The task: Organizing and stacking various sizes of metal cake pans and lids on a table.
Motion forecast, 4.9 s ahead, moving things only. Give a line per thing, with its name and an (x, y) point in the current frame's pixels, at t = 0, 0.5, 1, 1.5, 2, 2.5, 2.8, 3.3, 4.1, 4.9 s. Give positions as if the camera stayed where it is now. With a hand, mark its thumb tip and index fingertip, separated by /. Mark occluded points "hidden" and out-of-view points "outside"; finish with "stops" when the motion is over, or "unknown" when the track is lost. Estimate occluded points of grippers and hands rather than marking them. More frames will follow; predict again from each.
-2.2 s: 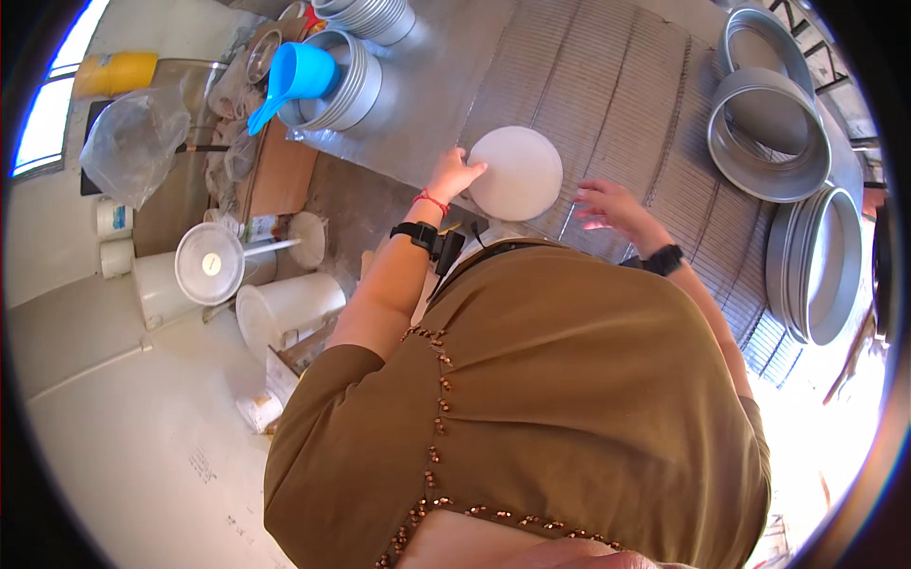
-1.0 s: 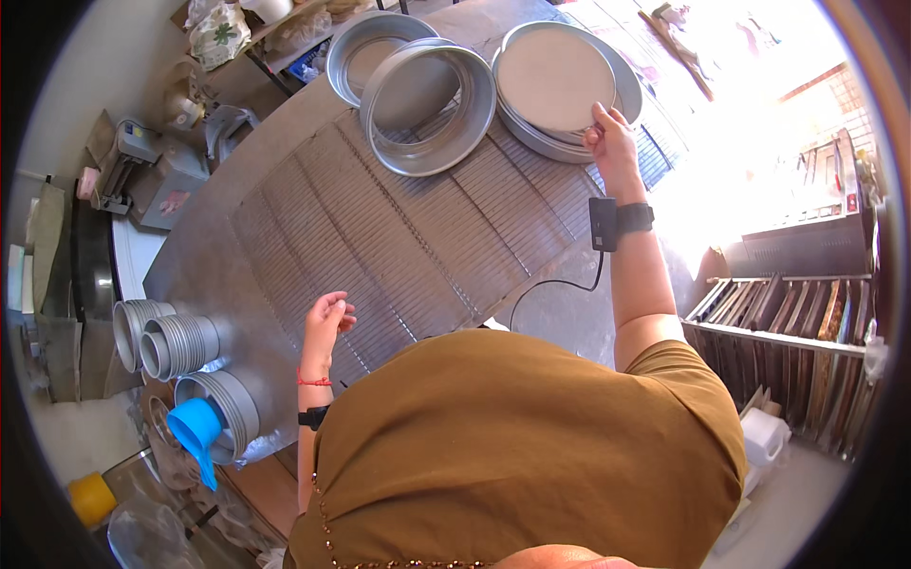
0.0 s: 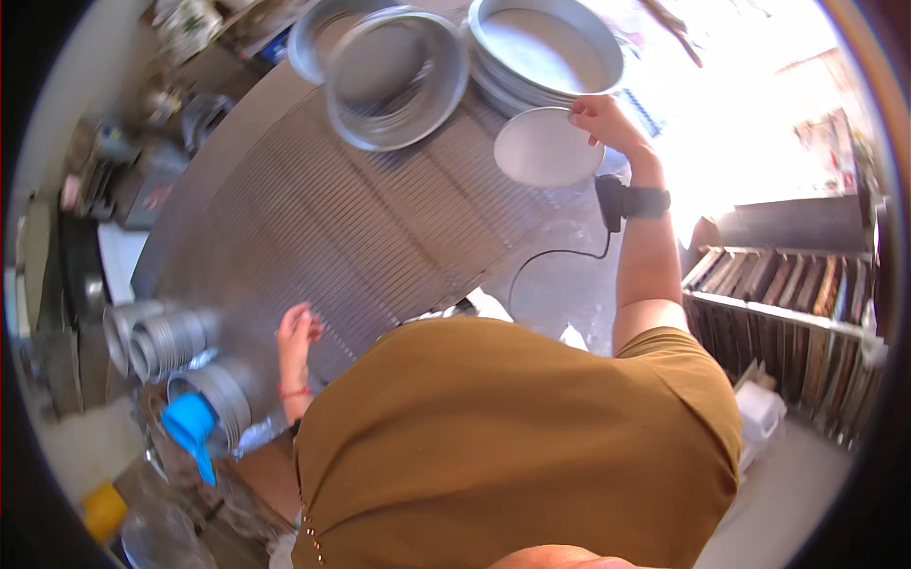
large flat metal pan base disc: (548, 147) (645, 125) (608, 130) (611, 118) (608, 130) hidden hidden hidden hidden hidden
nested blue plastic scoops: (189, 422) (189, 422) (189, 422) (189, 422) (189, 422) (189, 422) (191, 421) (191, 420) (191, 455) (191, 455)
small metal cake pan: (144, 351) (144, 351) (144, 351) (144, 351) (144, 351) (144, 351) (144, 351) (144, 351) (142, 361) (143, 408)
left hand: (305, 314)/(308, 307) (312, 290)/(315, 285) (315, 293)/(318, 288) (318, 293)/(320, 288) (315, 295)/(315, 290) (219, 435)/(208, 440) (218, 455)/(195, 459) (220, 447)/(217, 447) (148, 367)/(146, 369) (145, 412)/(148, 406)
right hand: (574, 118)/(574, 115) (666, 121)/(663, 112) (624, 118)/(616, 111) (624, 114)/(623, 90) (547, 157)/(538, 154) (382, 234)/(375, 234) (339, 298)/(335, 294) (313, 315)/(307, 311) (266, 327)/(264, 323) (327, 323)/(324, 320)

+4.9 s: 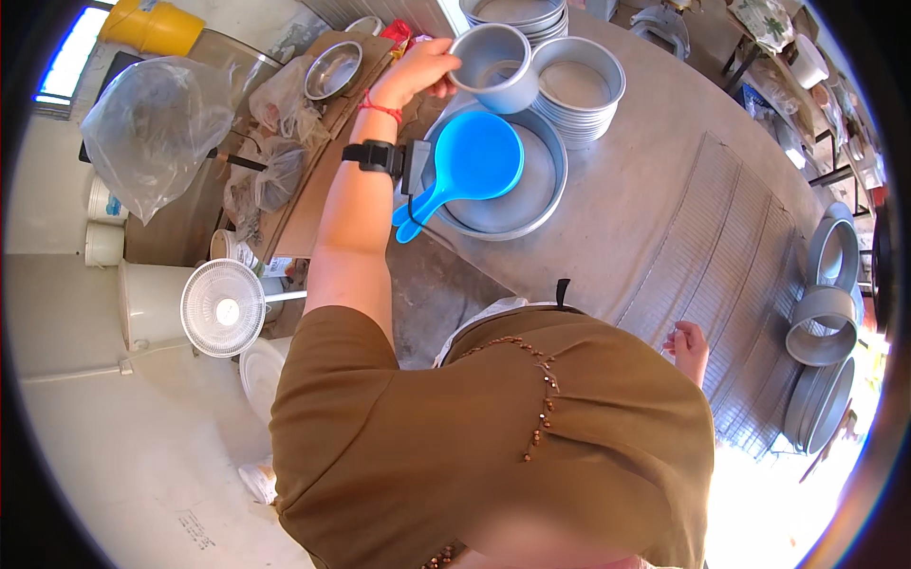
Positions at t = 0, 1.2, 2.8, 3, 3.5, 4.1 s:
small metal cake pan: (494, 67) (493, 119) (488, 126) stops
stack of medium metal cake pans: (576, 94) (576, 94) (632, 213) (634, 218) stops
medium loose-bottom cake pan: (576, 77) (576, 77) (648, 219) (651, 224) (676, 227) (749, 322)
small flat metal pan base disc: (574, 85) (574, 85) (643, 224) (644, 226) (663, 221) (742, 302)
left hand: (457, 63)/(462, 65) (463, 122)/(454, 115) (630, 165)/(635, 146) (639, 159)/(635, 142) (639, 164)/(625, 152) (739, 296)/(731, 245)
right hand: (681, 334)/(677, 326) (674, 338)/(669, 328) (684, 322)/(680, 312) (691, 315)/(686, 304) (694, 294)/(689, 282) (740, 321)/(724, 310)

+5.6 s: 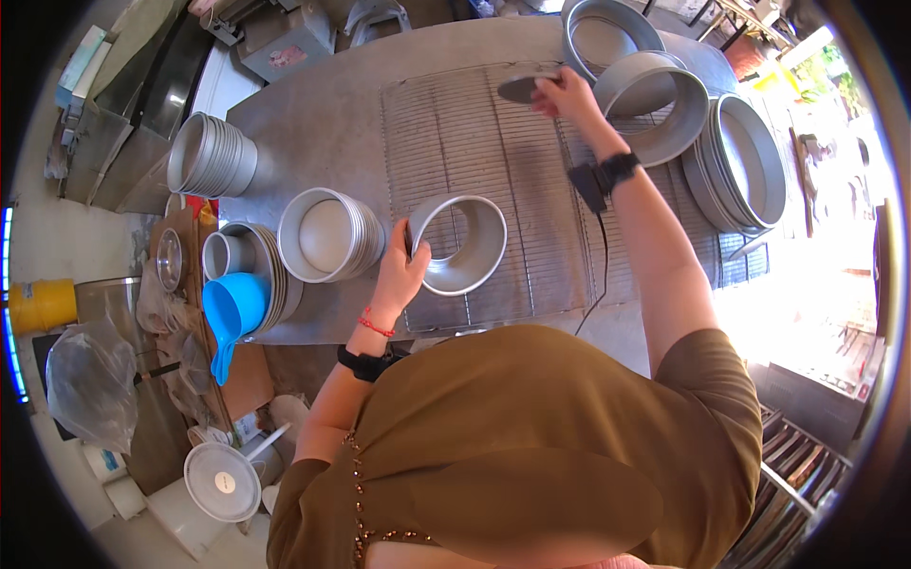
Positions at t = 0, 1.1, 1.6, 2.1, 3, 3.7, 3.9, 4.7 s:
medium loose-bottom cake pan: (457, 245) (468, 226) (472, 196) (525, 58) (517, 51) stops
small flat metal pan base disc: (527, 90) (513, 49) stops
medium loose-bottom cake pan: (320, 235) (320, 235) (320, 235) (320, 235) (333, 225) (404, 193) (453, 199) (476, 214)
small flat metal pan base disc: (326, 235) (326, 235) (326, 235) (326, 235) (338, 227) hidden hidden (490, 227)
left hand: (424, 241)/(414, 219) (433, 236)/(416, 205) (446, 209)/(423, 183) (403, 244)/(397, 225) (300, 251)/(288, 256) (378, 234)/(364, 238) (435, 249)/(429, 238) (467, 226)/(454, 194)
right hand: (536, 83)/(542, 83) (510, 39)/(529, 26) (498, 164)/(495, 162) (540, 80)/(534, 82) (498, 176)/(495, 180) (443, 177)/(424, 184) (463, 190)/(432, 188) (500, 229)/(509, 200)

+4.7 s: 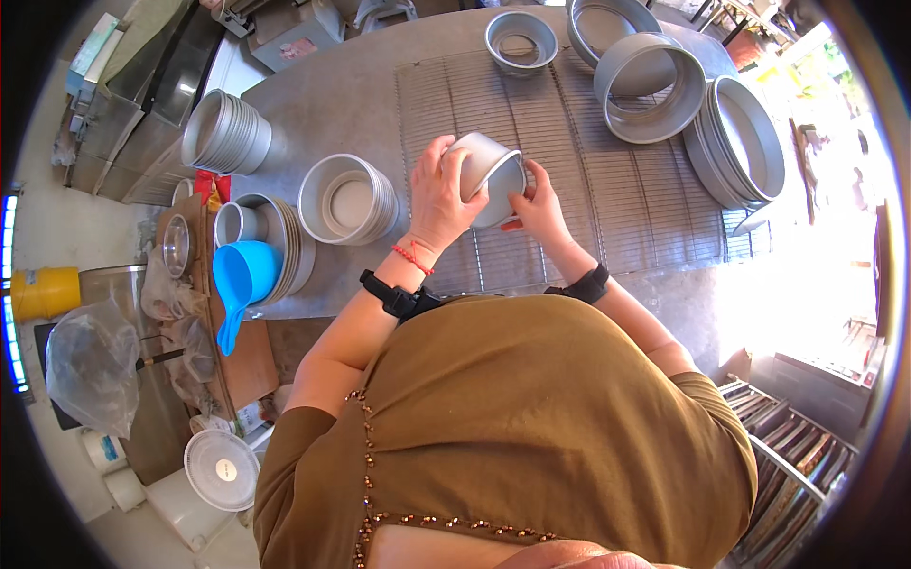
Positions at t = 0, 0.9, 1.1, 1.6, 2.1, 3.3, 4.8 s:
medium loose-bottom cake pan: (488, 179) (452, 201) (451, 207) (449, 204) (453, 202) (531, 83) (541, 82)
small flat metal pan base disc: (501, 195) (535, 73) (531, 72) (525, 66) (522, 63) (515, 54) (515, 54)
left hand: (480, 186)/(469, 153) (439, 193)/(424, 173) (436, 200)/(421, 179) (431, 199)/(417, 178) (436, 198)/(422, 177) (412, 147)/(390, 125) (312, 224)/(299, 229)
right hand: (512, 191)/(520, 167) (545, 56)/(551, 57) (535, 55)/(542, 57) (526, 55)/(535, 54) (524, 50)/(533, 49) (554, 98)/(555, 102) (575, 69)/(580, 73)

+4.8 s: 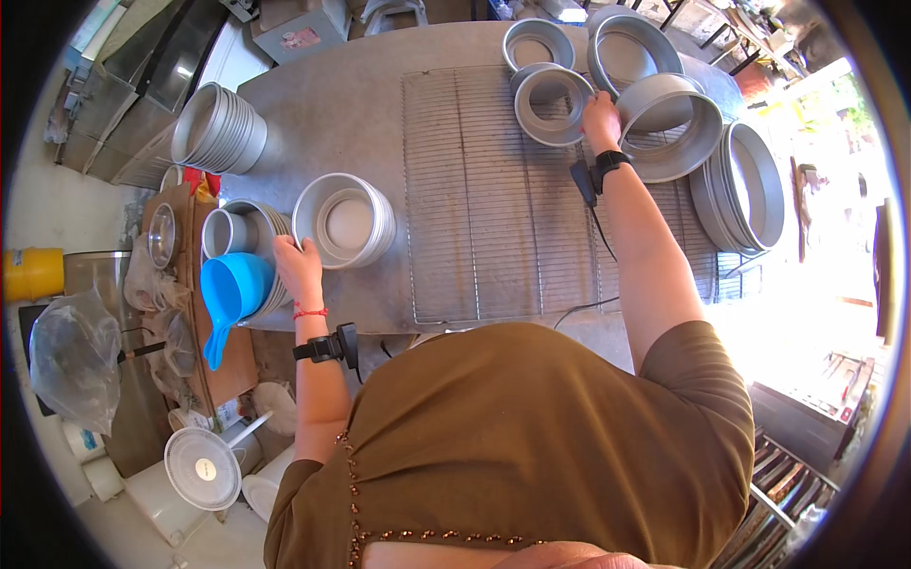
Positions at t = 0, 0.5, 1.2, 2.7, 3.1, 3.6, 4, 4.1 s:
medium loose-bottom cake pan: (336, 220) (334, 223) (337, 191) (556, 252) (601, 293) (655, 257) (657, 261) (637, 259)
left hand: (305, 239)/(291, 242) (302, 238)/(293, 244) (308, 198)/(305, 200) (479, 219)/(479, 198) (531, 248)/(533, 225) (548, 222)/(541, 216) (591, 244)/(577, 231) (568, 244)/(550, 232)
right hand: (591, 98)/(595, 102) (580, 97)/(599, 83) (467, 172)/(462, 169) (561, 251)/(556, 251) (592, 291)/(587, 289) (628, 252)/(610, 251) (625, 261)/(616, 262) (619, 262)/(611, 262)

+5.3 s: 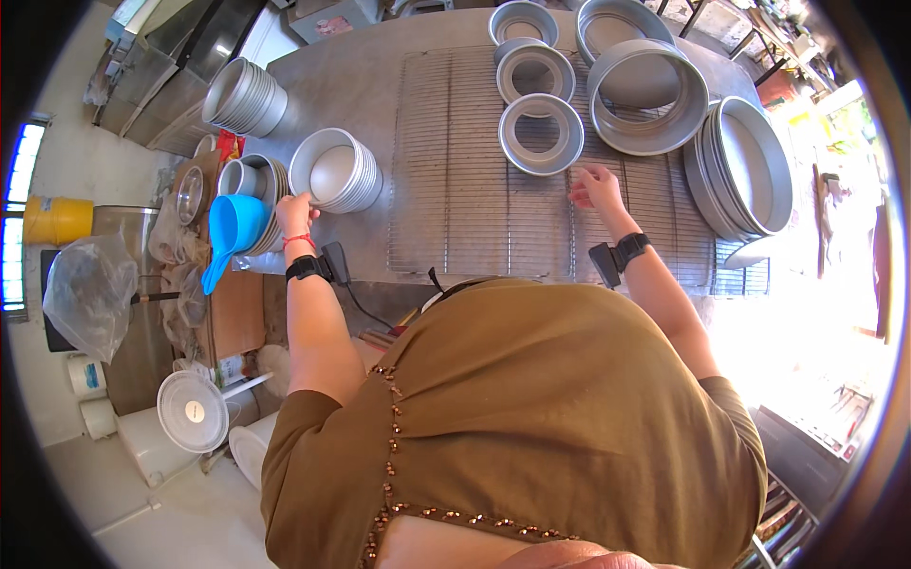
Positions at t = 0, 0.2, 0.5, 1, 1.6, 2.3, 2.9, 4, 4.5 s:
medium loose-bottom cake pan: (326, 166) (323, 167) (317, 151) (493, 160) (532, 168) (462, 217) (490, 224) (539, 201) (538, 203)
small flat metal pan base disc: (332, 172) (328, 171) (320, 159) (478, 157) (546, 207) (562, 209) (534, 175) (540, 157) (540, 157)
left hand: (306, 194)/(307, 201) (301, 194)/(300, 199) (287, 174)/(290, 177) (446, 160)/(433, 156) (528, 209)/(508, 139) (429, 209)/(413, 192) (457, 212)/(450, 192) (514, 194)/(495, 173) (443, 209)/(439, 206)
right hand: (581, 171)/(579, 171) (586, 189)/(583, 189) (583, 195)/(579, 196) (533, 176)/(530, 177) (583, 172)/(539, 175) (586, 198)/(578, 186) (565, 158)/(551, 166) (589, 200)/(585, 195) (579, 221)/(581, 220)

